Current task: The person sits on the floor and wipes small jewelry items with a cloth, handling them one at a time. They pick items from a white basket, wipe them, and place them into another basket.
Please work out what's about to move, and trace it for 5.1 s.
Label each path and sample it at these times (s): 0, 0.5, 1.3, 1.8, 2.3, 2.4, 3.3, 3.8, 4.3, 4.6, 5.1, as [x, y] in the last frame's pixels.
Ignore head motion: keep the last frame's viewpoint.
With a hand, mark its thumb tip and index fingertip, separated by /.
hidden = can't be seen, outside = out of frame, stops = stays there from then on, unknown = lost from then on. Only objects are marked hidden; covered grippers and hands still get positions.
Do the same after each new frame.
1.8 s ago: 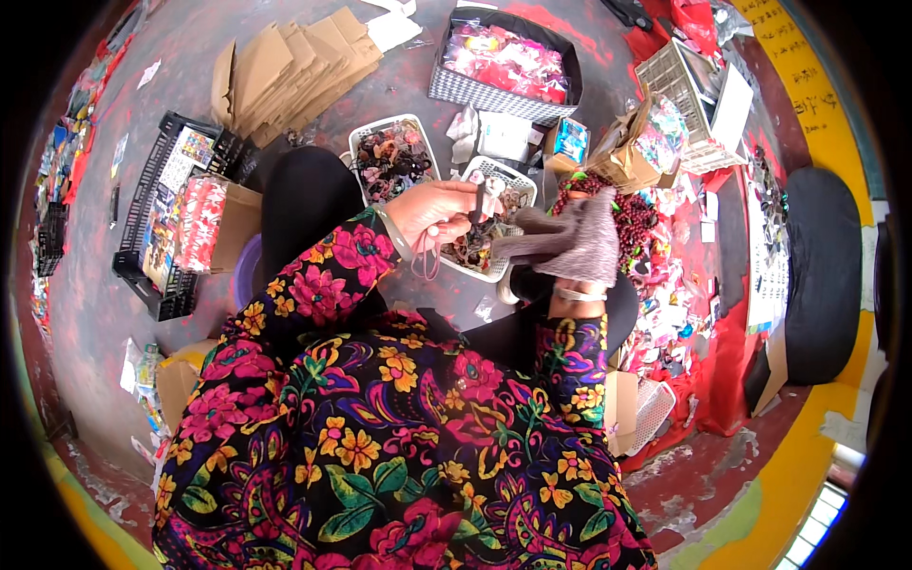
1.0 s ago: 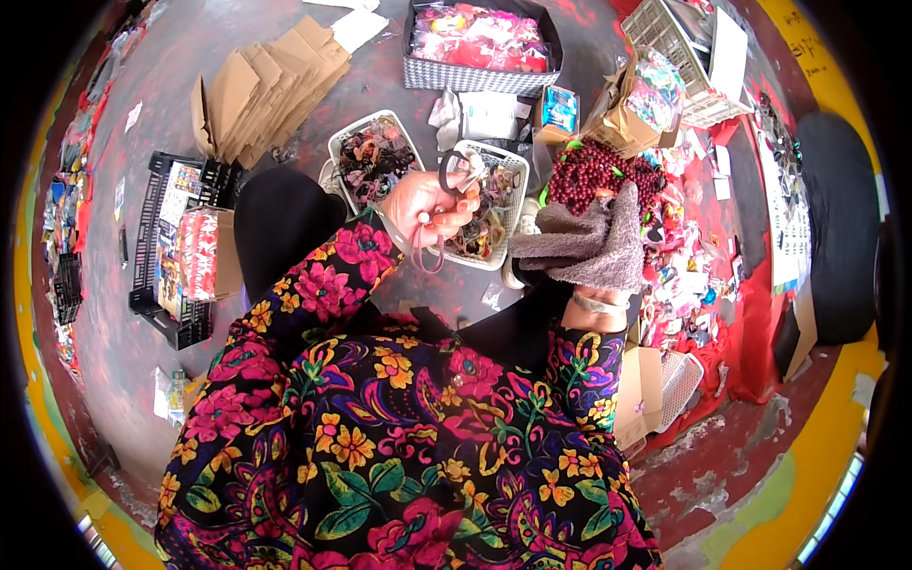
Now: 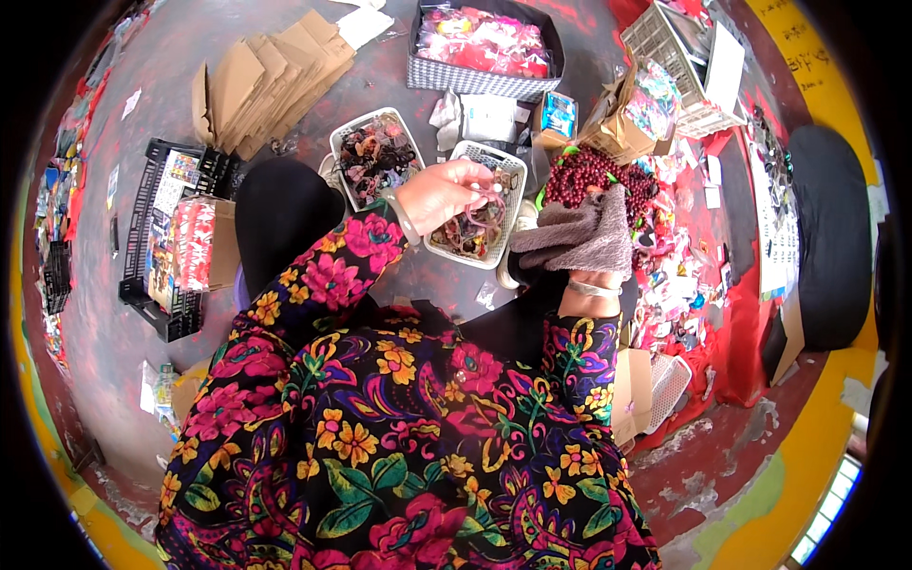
mauve wiping cloth: [581, 237] [529, 217] [518, 218] [515, 219] [497, 222] [495, 225] [504, 223] [510, 231] [510, 226] [504, 222] [504, 233]
pink hair tie with pearl: [479, 197] [466, 208] [471, 227] [457, 221] hidden hidden hidden hidden [471, 209] [460, 246] [460, 245]
left hand: [476, 193]/[490, 180] [469, 197]/[479, 172] [482, 216]/[481, 201] [472, 209]/[476, 201] [470, 216]/[482, 218] [470, 223]/[482, 224] [476, 223]/[488, 220] [482, 239]/[491, 234] [479, 215]/[478, 227] [481, 230]/[482, 244] [484, 253]/[481, 249]
right hand: [619, 194]/[590, 193] [491, 200]/[493, 198] [491, 222]/[496, 194] [484, 215]/[495, 197] [467, 218]/[461, 185] [462, 218]/[452, 186] [465, 231]/[473, 200] [464, 220]/[476, 205] [483, 195]/[483, 188] [470, 217]/[473, 197] [468, 247]/[472, 204]

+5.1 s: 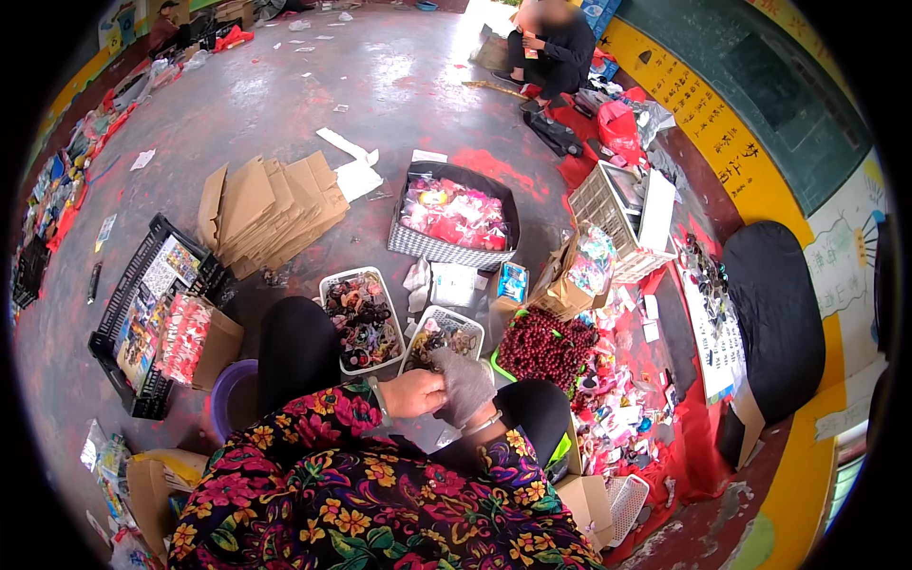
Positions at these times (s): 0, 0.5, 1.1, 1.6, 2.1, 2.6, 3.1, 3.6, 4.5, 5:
left hand: [447, 400]/[445, 397] [442, 376]/[442, 383] [441, 375]/[440, 386] [447, 383]/[444, 391] [441, 374]/[441, 382] [444, 378]/[445, 385] stops
right hand: [433, 396]/[437, 361] [433, 374]/[440, 358] [437, 376]/[446, 361] [442, 384]/[454, 359] [435, 382]/[447, 362] [443, 371]/[451, 349] [439, 378]/[447, 366] [440, 380]/[446, 366] [442, 379]/[447, 367] [433, 377]/[438, 363]

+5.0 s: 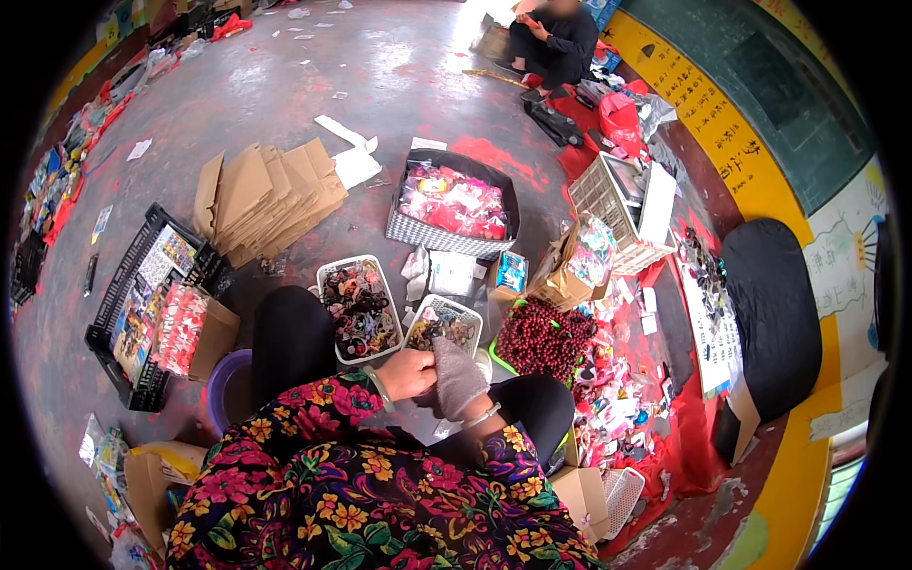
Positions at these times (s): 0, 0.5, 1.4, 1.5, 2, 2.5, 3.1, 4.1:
mauve wiping cloth: [457, 378] [523, 375] [522, 380] [522, 380] [499, 372] [486, 379] [486, 378] [485, 365]
pink hair tie with pearl: [425, 372] [422, 360] [420, 358] [437, 343] hidden hidden hidden hidden
bunch of assorted hair ties: hidden hidden hidden hidden hidden hidden [351, 297] [385, 296]
left hand: [441, 372]/[440, 373] [422, 359]/[421, 368] [425, 358]/[426, 360] [440, 347]/[438, 342] [361, 343]/[356, 343] [338, 314]/[331, 292] [355, 321]/[349, 314] [368, 284]/[391, 278]
right hand: [430, 368]/[435, 353] [533, 332]/[526, 350] [560, 347]/[536, 340] [560, 347]/[538, 339] [531, 351]/[511, 328] [470, 384]/[454, 358] [462, 370]/[467, 352] [502, 323]/[480, 333]

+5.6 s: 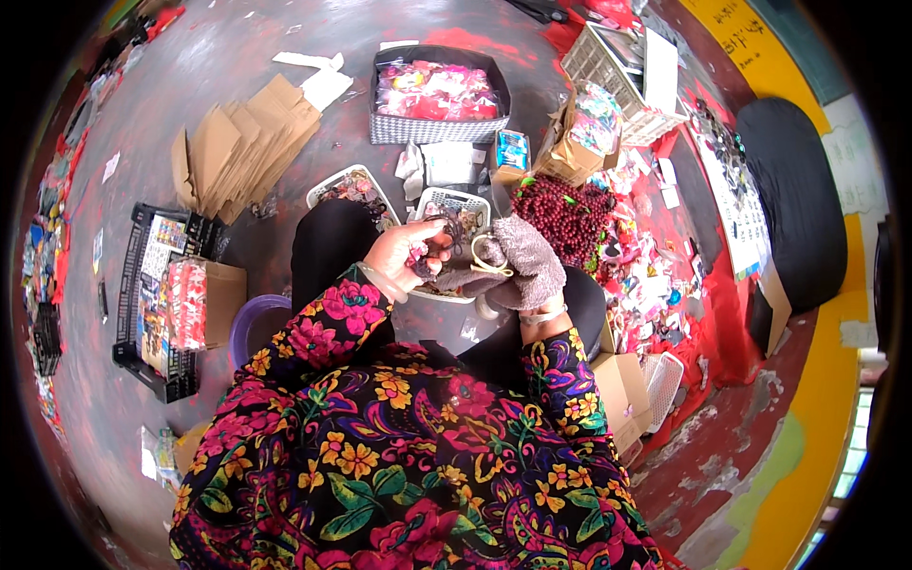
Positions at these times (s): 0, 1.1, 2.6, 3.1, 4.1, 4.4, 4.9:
mauve wiping cloth: [519, 264] [488, 240] [485, 244] [481, 252] [488, 245] stops
pale yellow knotted hair tie: [489, 258] [447, 229] [445, 249] [435, 255] [444, 252] [439, 253] [453, 254]
left hand: [434, 219]/[442, 233] [431, 213]/[434, 210] [444, 229]/[442, 240] [435, 226]/[435, 236] [446, 239]/[443, 241] [442, 236]/[438, 239] [453, 249]/[450, 255]
right hand: [486, 256]/[489, 231] [455, 229]/[447, 214] [454, 226]/[445, 213] [446, 250]/[443, 227] [453, 249]/[457, 219] [456, 245]/[447, 222] [453, 260]/[456, 223]

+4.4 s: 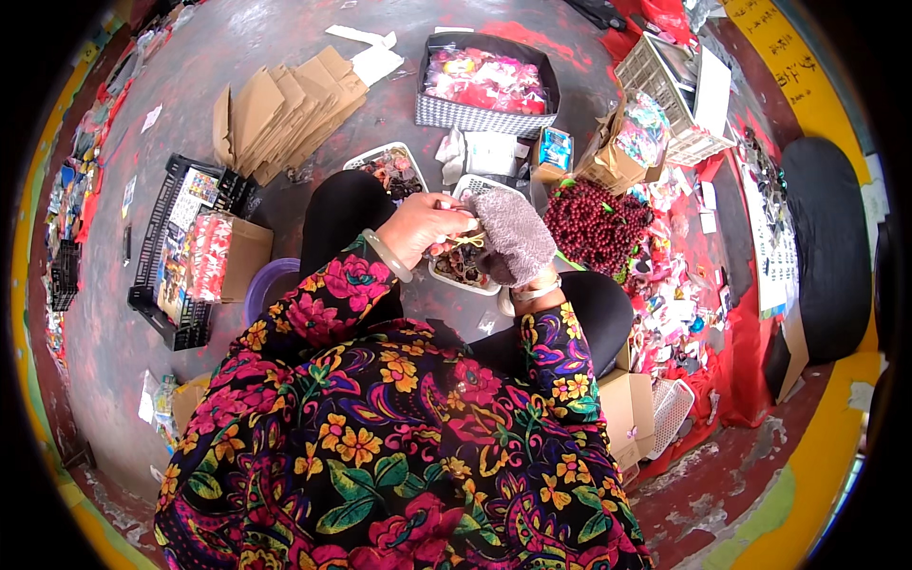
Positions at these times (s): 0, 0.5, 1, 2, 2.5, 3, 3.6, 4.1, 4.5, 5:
mauve wiping cloth: [512, 237] [518, 239] [518, 241] [590, 246] [575, 241] [542, 227] [524, 243] [521, 252] [513, 255] [512, 256]
bunch of assorted hair ties: [437, 247] [447, 257] [431, 241] [472, 202] [472, 197] [450, 225] [446, 242] [447, 248] [456, 236] [459, 239]
left hand: [472, 220]/[468, 222] [482, 234]/[478, 240] [463, 211]/[463, 219] [482, 201]/[483, 203] [456, 154]/[497, 176] [454, 202]/[479, 196] [451, 224]/[480, 217] [469, 231]/[473, 224] [484, 246]/[476, 236] [483, 246]/[482, 242]
right hand: [486, 232]/[479, 206] [482, 247]/[489, 210] [492, 217]/[489, 201] [611, 211]/[601, 200] [577, 208]/[563, 206] [516, 210]/[520, 209] [485, 245]/[491, 228] [498, 241]/[501, 230] [495, 244]/[489, 235] [503, 235]/[494, 227]

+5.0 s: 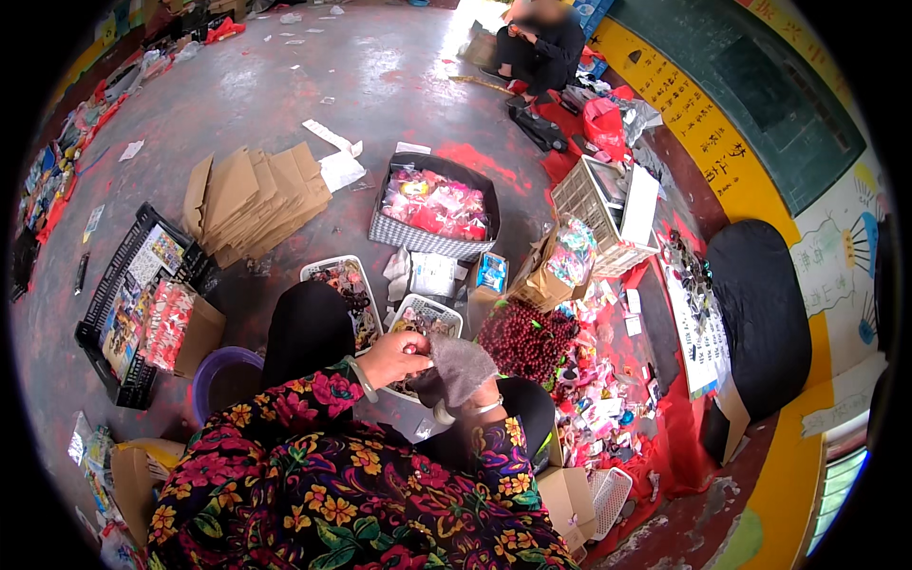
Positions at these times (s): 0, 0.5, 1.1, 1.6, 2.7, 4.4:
mauve wiping cloth: [455, 370] [457, 369] [451, 366] [453, 367] [449, 366] [475, 355]
bunch of assorted hair ties: [410, 355] [412, 360] [411, 361] [402, 371] [406, 378] hidden
left hand: [431, 362]/[429, 358] [427, 355]/[424, 354] [425, 365]/[421, 366] [421, 358]/[421, 356] [424, 365]/[423, 364] [414, 332]/[415, 331]
right hand: [448, 353]/[440, 346] [434, 352]/[432, 346] [427, 361]/[429, 344] [424, 363]/[428, 348] [422, 361]/[425, 347] [482, 320]/[466, 320]

